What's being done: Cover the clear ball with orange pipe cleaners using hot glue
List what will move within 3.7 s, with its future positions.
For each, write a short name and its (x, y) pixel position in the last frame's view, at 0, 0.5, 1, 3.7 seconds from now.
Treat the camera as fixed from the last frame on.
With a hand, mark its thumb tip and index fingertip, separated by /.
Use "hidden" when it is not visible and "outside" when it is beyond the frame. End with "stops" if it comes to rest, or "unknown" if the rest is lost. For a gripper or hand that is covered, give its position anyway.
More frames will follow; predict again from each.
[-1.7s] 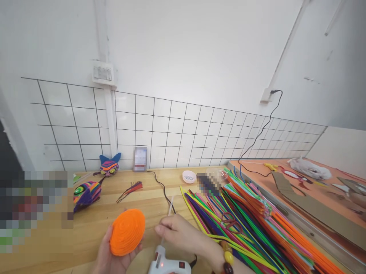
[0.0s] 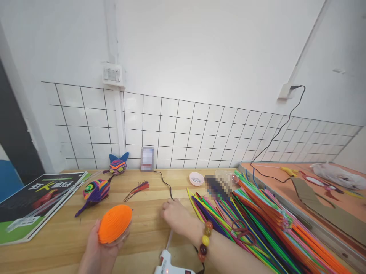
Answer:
clear ball half covered in orange pipe cleaners: (116, 225) (111, 224) (112, 225) (160, 258)
left hand: (106, 219)/(120, 208) (102, 219)/(118, 209) (104, 219)/(120, 209) (156, 238)/(160, 228)
right hand: (163, 218)/(163, 220) (182, 211)/(181, 216) (224, 228)/(224, 233) unknown

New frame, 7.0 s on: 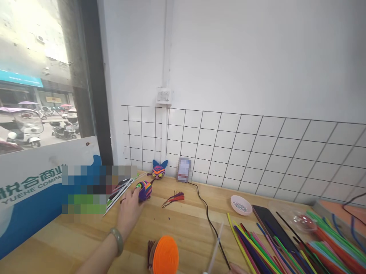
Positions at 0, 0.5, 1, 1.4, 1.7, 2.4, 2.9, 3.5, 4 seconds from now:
multicolored cat head ornament with purple ears: (144, 190) (143, 192) (166, 194) (198, 212) (204, 216) (211, 230) (209, 237) (199, 225) (190, 211)
left hand: (142, 200)/(142, 189) (142, 183)/(143, 181) (163, 182)/(164, 183) (190, 200)/(194, 206) (190, 199)/(195, 207) (198, 206)/(198, 205) (204, 212)/(203, 211) (199, 209)/(199, 208) (191, 199)/(191, 197)

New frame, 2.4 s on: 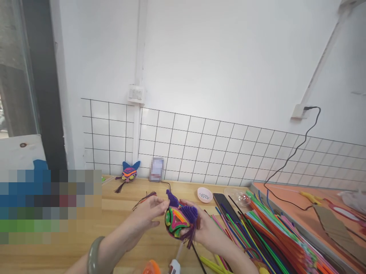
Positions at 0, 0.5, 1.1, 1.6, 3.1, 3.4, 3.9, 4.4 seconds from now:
clear ball half covered in orange pipe cleaners: (151, 268) (151, 268) (151, 268) (151, 268) (151, 268) (151, 268) outside (157, 224)
multicolored cat head ornament with purple ears: (179, 219) (177, 226) (168, 218) (161, 209) (173, 175) stops
left hand: (169, 200)/(169, 200) (173, 204)/(173, 205) (169, 203)/(169, 203) (162, 196)/(163, 195) (130, 211)/(128, 209) (125, 228)/(125, 222) outside/(149, 261) (153, 219)/(163, 208)
right hand: (179, 235)/(178, 202) (187, 227)/(178, 210) (175, 226)/(172, 207) (171, 207)/(171, 195) (191, 184)/(190, 181) (190, 236)/(187, 214) (180, 273)/(177, 250) (162, 241)/(163, 205)

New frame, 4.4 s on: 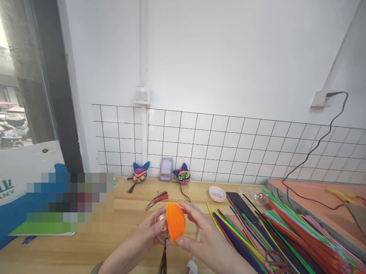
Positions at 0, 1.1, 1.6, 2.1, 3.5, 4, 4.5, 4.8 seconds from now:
clear ball half covered in orange pipe cleaners: (172, 223) (178, 227) (177, 228) (179, 227) (177, 223) (177, 226) (181, 222) (178, 223)
left hand: (168, 218)/(177, 208) (178, 221)/(182, 208) (175, 214)/(181, 208) (179, 219)/(177, 205) (174, 210)/(180, 213) (174, 210)/(178, 207) (180, 225)/(181, 206) (178, 220)/(180, 208)
right hand: (179, 241)/(177, 204) (180, 245)/(174, 209) (179, 250)/(176, 206) (179, 238)/(179, 203) (180, 243)/(181, 205) (176, 244)/(176, 206) (185, 230)/(179, 205) (183, 223)/(180, 208)

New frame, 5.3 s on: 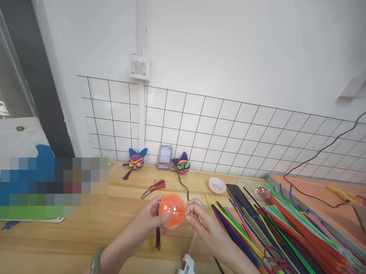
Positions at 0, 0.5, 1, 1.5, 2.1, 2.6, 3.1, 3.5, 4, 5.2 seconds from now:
clear ball half covered in orange pipe cleaners: (172, 212) (164, 201) (183, 220) (185, 227) (180, 234) (179, 233) (184, 211) (174, 215) (161, 212) (164, 207)
left hand: (173, 212)/(174, 200) (159, 194)/(163, 195) (180, 232)/(180, 215) (156, 195)/(158, 196) (158, 194)/(161, 193) (151, 189)/(152, 184) (167, 204)/(172, 208) (174, 209)/(174, 204) (165, 207)/(164, 200) (155, 195)/(173, 196)
right hand: (187, 214)/(187, 222) (197, 223)/(193, 198) (187, 229)/(181, 204) (193, 213)/(181, 210) (185, 234)/(179, 218) (194, 241)/(181, 215) (185, 211)/(190, 194) (172, 233)/(178, 199) (188, 222)/(185, 208) (190, 220)/(190, 232)

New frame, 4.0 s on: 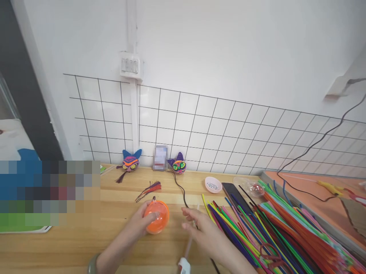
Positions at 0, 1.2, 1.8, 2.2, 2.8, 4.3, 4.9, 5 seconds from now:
clear ball half covered in orange pipe cleaners: (156, 216) (157, 211) (165, 225) (155, 218) (144, 204) (146, 195) (138, 193) (137, 194)
left hand: (160, 211)/(159, 203) (148, 198)/(168, 199) (156, 206)/(177, 214) (147, 199)/(168, 214) (138, 191)/(161, 199) (139, 190)/(143, 179) (133, 188)/(136, 179) (132, 188)/(135, 179)
right hand: (184, 225)/(181, 210) (184, 224)/(185, 236) (187, 220)/(185, 228) (195, 226)/(195, 233) (181, 231)/(172, 220) (243, 265)/(236, 271) (219, 210)/(216, 214) (217, 208)/(215, 213)

